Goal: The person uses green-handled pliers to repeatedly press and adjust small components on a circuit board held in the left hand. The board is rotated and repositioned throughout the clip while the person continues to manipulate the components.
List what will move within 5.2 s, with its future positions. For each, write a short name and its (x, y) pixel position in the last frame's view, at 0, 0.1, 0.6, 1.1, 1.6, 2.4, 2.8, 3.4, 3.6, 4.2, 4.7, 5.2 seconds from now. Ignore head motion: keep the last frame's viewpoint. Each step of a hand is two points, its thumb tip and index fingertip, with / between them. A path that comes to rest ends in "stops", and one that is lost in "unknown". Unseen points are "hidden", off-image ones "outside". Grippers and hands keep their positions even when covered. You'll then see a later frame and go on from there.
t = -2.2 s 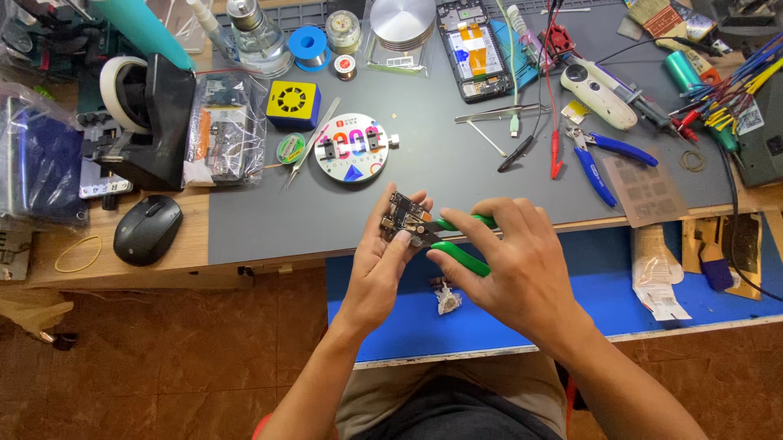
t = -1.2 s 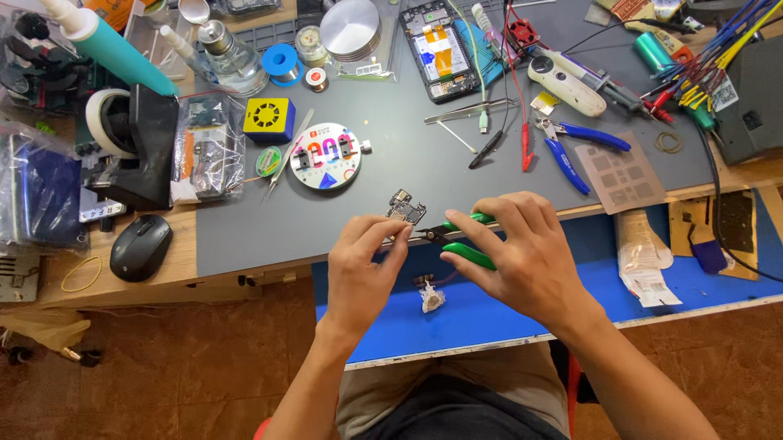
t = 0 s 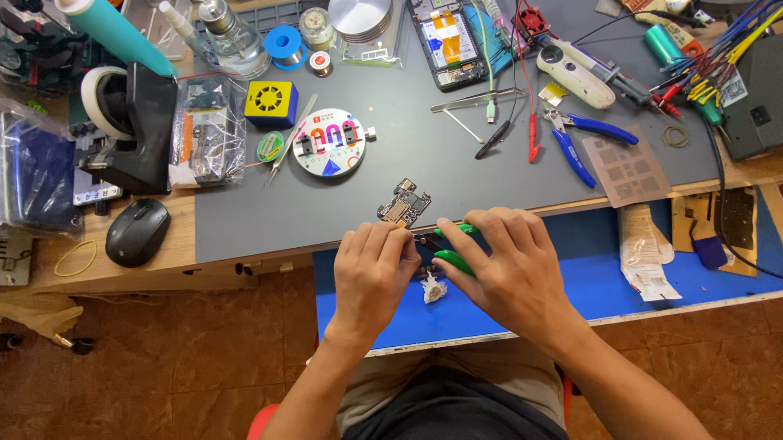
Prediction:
green-handled pliers: (447, 253) (447, 250) (466, 232) (459, 270) (478, 259) (502, 229) (500, 217) (447, 167) (441, 166) (421, 166) (404, 171) (400, 173)
small black circuit board: (404, 205) (404, 205) (404, 205) (404, 205) (404, 205) (405, 206) (396, 193) (382, 155) (374, 150) (387, 151) (379, 150) (377, 151)
left hand: (403, 236)/(409, 237) (405, 239)/(412, 238) (407, 241)/(405, 263) (439, 270)/(430, 246) (425, 252)/(407, 292) (418, 227)/(384, 195) (407, 213)/(384, 187) (367, 160)/(371, 156) (361, 156)/(369, 146) (384, 170)/(386, 126) (381, 173)/(376, 126) (381, 172)/(372, 126)
right hand: (442, 256)/(442, 224) (442, 253)/(446, 220) (459, 238)/(470, 202) (444, 273)/(445, 238) (476, 269)/(468, 230) (487, 250)/(495, 198) (485, 233)/(498, 187) (430, 175)/(449, 145) (426, 175)/(444, 144) (407, 172)/(419, 139) (390, 177)/(398, 146) (389, 176)/(399, 149)

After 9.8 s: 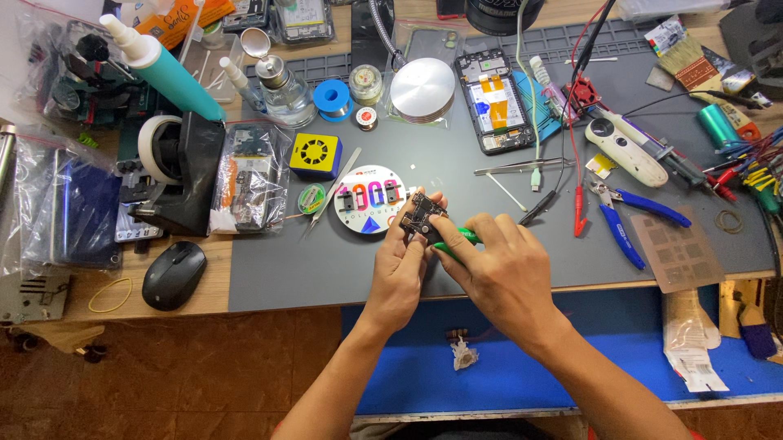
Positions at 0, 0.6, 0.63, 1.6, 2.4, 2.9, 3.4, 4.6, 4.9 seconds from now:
green-handled pliers: (450, 242) (462, 246) (465, 245) (478, 232) (484, 230) (468, 237) (480, 233) stops
small black circuit board: (421, 215) (429, 215) (430, 216) (444, 238) (438, 235) (439, 219) (429, 236) (442, 240) (440, 238)
left hand: (422, 232)/(421, 192) (433, 236)/(426, 188) (432, 235)/(426, 188) (431, 242)/(447, 204) (422, 237)/(444, 202) (421, 225)/(435, 190) (410, 224)/(442, 199) stops
right hand: (441, 249)/(438, 220) (448, 251)/(449, 218) (452, 251)/(453, 216) (471, 235)/(466, 204) (472, 236)/(480, 200) (453, 240)/(463, 205) (466, 237)/(470, 202) (470, 233)/(463, 210) (467, 233)/(468, 201)

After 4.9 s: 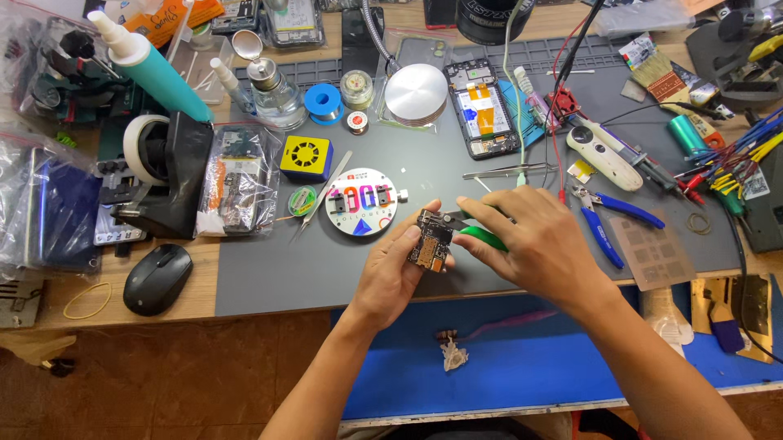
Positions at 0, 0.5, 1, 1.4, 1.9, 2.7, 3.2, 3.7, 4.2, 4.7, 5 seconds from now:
green-handled pliers: (472, 230) (471, 232) (459, 236) (450, 240) (443, 240) (451, 236) (445, 238) (448, 239) (443, 238) (463, 233) (468, 236)
small black circuit board: (431, 240) (431, 239) (429, 228) (424, 224) (419, 219) (422, 225) (417, 221) (418, 223) (415, 219) (428, 237) (429, 240)
left hand: (413, 233)/(434, 205) (413, 232)/(434, 200) (421, 232)/(425, 202) (416, 228)/(421, 203) (413, 226)/(417, 193) (415, 228)/(423, 196) (412, 227)/(418, 194) (414, 228)/(419, 196) (410, 226)/(415, 194) (416, 229)/(423, 193) (419, 231)/(425, 198)
right hand: (459, 234)/(459, 202) (456, 235)/(458, 204) (448, 238)/(455, 206) (434, 244)/(445, 212) (428, 240)/(440, 212) (440, 236)/(443, 211) (431, 239)/(438, 211) (434, 239)/(439, 211) (428, 240)/(436, 214) (454, 234)/(456, 209) (453, 239)/(458, 206)

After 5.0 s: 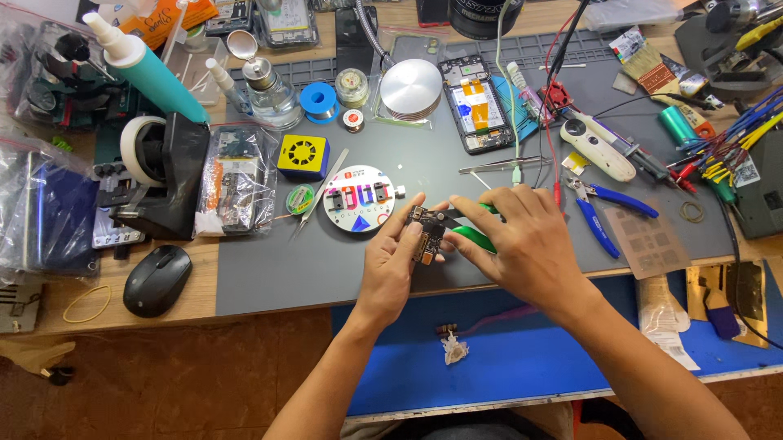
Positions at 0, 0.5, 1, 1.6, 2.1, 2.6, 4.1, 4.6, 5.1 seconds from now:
green-handled pliers: (465, 229) (461, 231) (458, 232) (457, 235) (460, 232) (464, 230) (455, 233) (443, 233) (437, 228)
small black circuit board: (427, 233) (429, 236) (430, 235) (428, 236) (427, 236) (428, 235) (424, 232) (417, 227) (411, 224)
left hand: (416, 225)/(422, 192) (422, 229)/(424, 195) (422, 229)/(427, 196) (420, 230)/(432, 202) (422, 230)/(435, 204) (418, 228)/(430, 201) (424, 226)/(429, 206) (411, 222)/(416, 199) (409, 221)/(413, 200)
right hand: (451, 231)/(455, 199) (446, 235)/(449, 201) (447, 237)/(449, 202) (441, 237)/(456, 216) (446, 238)/(466, 223) (448, 237)/(459, 200) (440, 239)/(452, 203) (433, 236)/(439, 201) (427, 237)/(426, 202)

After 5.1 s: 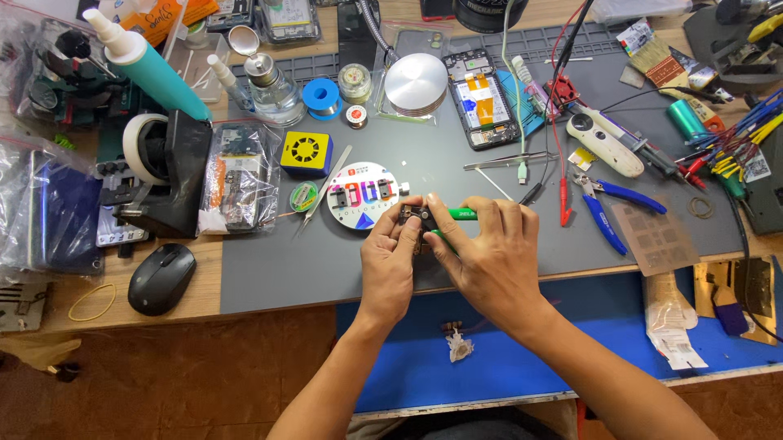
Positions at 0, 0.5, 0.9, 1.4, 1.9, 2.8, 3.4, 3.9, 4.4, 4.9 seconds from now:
green-handled pliers: (443, 225) (449, 226) (458, 225) (473, 227) (457, 230) (439, 236) (435, 234) (434, 234) (444, 227) (441, 232)
small black circuit board: (416, 221) (420, 224) (426, 227) (435, 233) (427, 227) (412, 217) stops
left hand: (415, 218)/(417, 197) (418, 220)/(423, 200) (424, 221)/(430, 204) (436, 227)/(441, 209) (426, 221)/(430, 199) (411, 218)/(416, 191) (408, 218)/(411, 187) (406, 218)/(412, 190) stops
right hand: (433, 235)/(432, 199) (442, 234)/(437, 200) (450, 232)/(442, 203) (460, 231)/(454, 198) (445, 234)/(448, 199) (428, 237)/(432, 207) (422, 235)/(426, 207) (423, 235)/(425, 210) (436, 231)/(428, 204) (429, 236)/(430, 207)

